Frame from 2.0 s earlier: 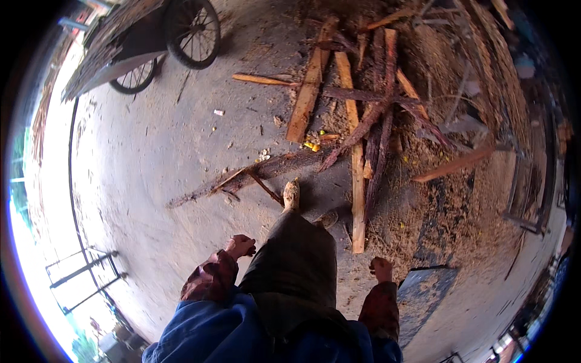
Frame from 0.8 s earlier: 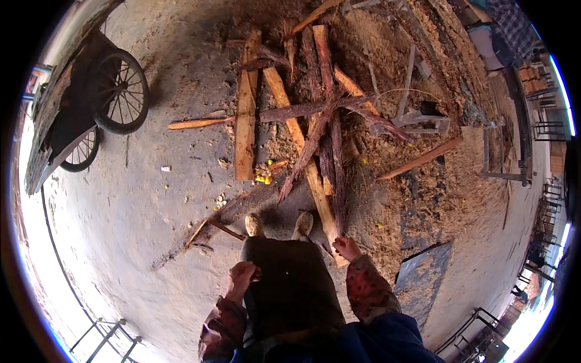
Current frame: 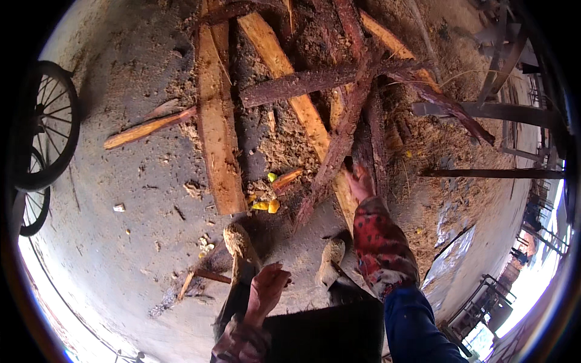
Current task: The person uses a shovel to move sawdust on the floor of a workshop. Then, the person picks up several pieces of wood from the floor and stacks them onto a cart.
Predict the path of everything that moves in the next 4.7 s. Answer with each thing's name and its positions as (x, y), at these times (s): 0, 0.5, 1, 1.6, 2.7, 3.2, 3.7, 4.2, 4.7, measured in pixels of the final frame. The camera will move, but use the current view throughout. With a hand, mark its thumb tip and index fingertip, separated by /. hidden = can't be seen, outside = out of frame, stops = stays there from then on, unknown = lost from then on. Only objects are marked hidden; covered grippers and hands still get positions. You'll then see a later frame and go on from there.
narrow ragged bark strip: (341, 141) (324, 157) (265, 136) hidden hidden hidden hidden hidden hidden
flat dark bark slab: (325, 80) (325, 80) (325, 80) (322, 74) (291, 171) (300, 181) (311, 182) (316, 188) (351, 235)
long pale wooden plank: (318, 134) (318, 134) (318, 134) (318, 134) (318, 134) (318, 134) (311, 163) (310, 186) (332, 234)
long dark bark slab with orange patches: (356, 123) (356, 123) (356, 123) (356, 123) (356, 123) (356, 123) (375, 143) (354, 135) (383, 156)
left hand: (286, 276)/(285, 269) (264, 255)/(255, 244) (253, 242)/(253, 235) unknown
right hand: (346, 172)/(352, 166) (321, 162)/(325, 150) (270, 164)/(271, 160) (318, 81)/(326, 83) (277, 197)/(273, 195) (349, 234)/(362, 223) (367, 247)/(368, 247) (365, 274)/(363, 272) (374, 295)/(372, 297)

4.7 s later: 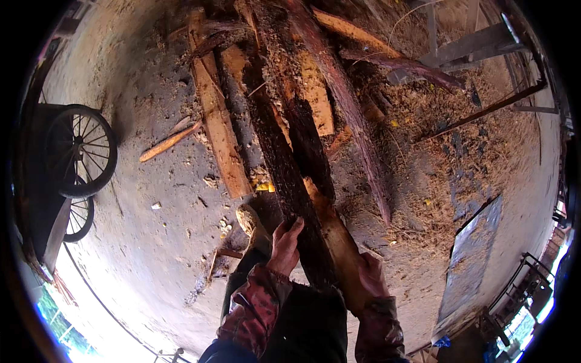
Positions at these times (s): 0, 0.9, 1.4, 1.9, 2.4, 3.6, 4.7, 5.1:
flat dark bark slab: (286, 181) (266, 182) (249, 157) (245, 155) (237, 158) (239, 223) (312, 298) (306, 281)
long pale wooden plank: (316, 201) (316, 245) (307, 222) (291, 214) (275, 206) (293, 276) (360, 361) (358, 359)
long dark bark slab with orange patches: (298, 118) (266, 92) (266, 92) (251, 82) (317, 79) (188, 272) (328, 353) (327, 329)
left hand: (301, 220)/(303, 215) (295, 228)/(291, 231) (304, 232)/(312, 228) (313, 238)/(321, 233) (295, 248)/(300, 246) (296, 275)/(306, 267) (343, 282)/(347, 279) (340, 289)/(345, 282)
right hand: (359, 259)/(358, 262) (342, 284)/(342, 281) (348, 214)/(347, 217) (314, 150)/(321, 148) (370, 135)/(378, 137) outside outside outside

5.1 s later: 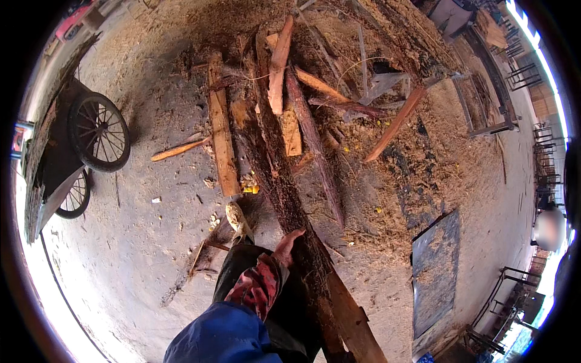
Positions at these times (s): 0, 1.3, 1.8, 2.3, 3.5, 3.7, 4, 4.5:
flat dark bark slab: (280, 204) (296, 223) (295, 222) (275, 176) (88, 85) (54, 101) hidden hidden
long pale wooden plank: (316, 259) (338, 265) (334, 266) (312, 210) (121, 64) (84, 73) hidden hidden
long dark bark slab with orange patches: (290, 200) (310, 222) (306, 219) (283, 160) (91, 57) (62, 77) hidden hidden
left hand: (302, 231)/(306, 233) (324, 246)/(328, 247) (330, 255)/(335, 256) (319, 239)/(328, 234) (90, 66)/(105, 54) (48, 75)/(61, 68) unknown
right hand: outside outside outside (369, 320)/(387, 304) (268, 115)/(279, 86) (266, 83)/(277, 51) (114, 57)/(105, 37) (252, 190)/(257, 176)

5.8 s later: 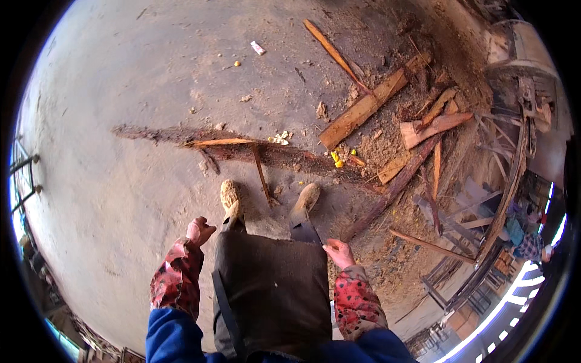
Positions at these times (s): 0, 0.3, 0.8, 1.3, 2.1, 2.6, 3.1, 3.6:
wide orange wooden board: (372, 102) (372, 102) (372, 102) (364, 118) (367, 132) (395, 159) (395, 203) (374, 241)
long tapered bark slab with splinter: (254, 152) (254, 152) (260, 150) (266, 160) (278, 174) (266, 175) (201, 184) (64, 244)
left hand: (214, 228)/(206, 221) (218, 186)/(213, 172) (224, 153)/(231, 133) (223, 157)/(226, 139) (209, 164)/(208, 158) (185, 172)/(180, 167) (69, 168)/(67, 152) unknown
right hand: (324, 246)/(328, 241) (311, 208)/(315, 204) (337, 151)/(346, 150) (338, 138)/(352, 140) (356, 152)/(353, 151) (378, 209)/(376, 209) (372, 276)/(371, 271) (343, 314)/(346, 308)

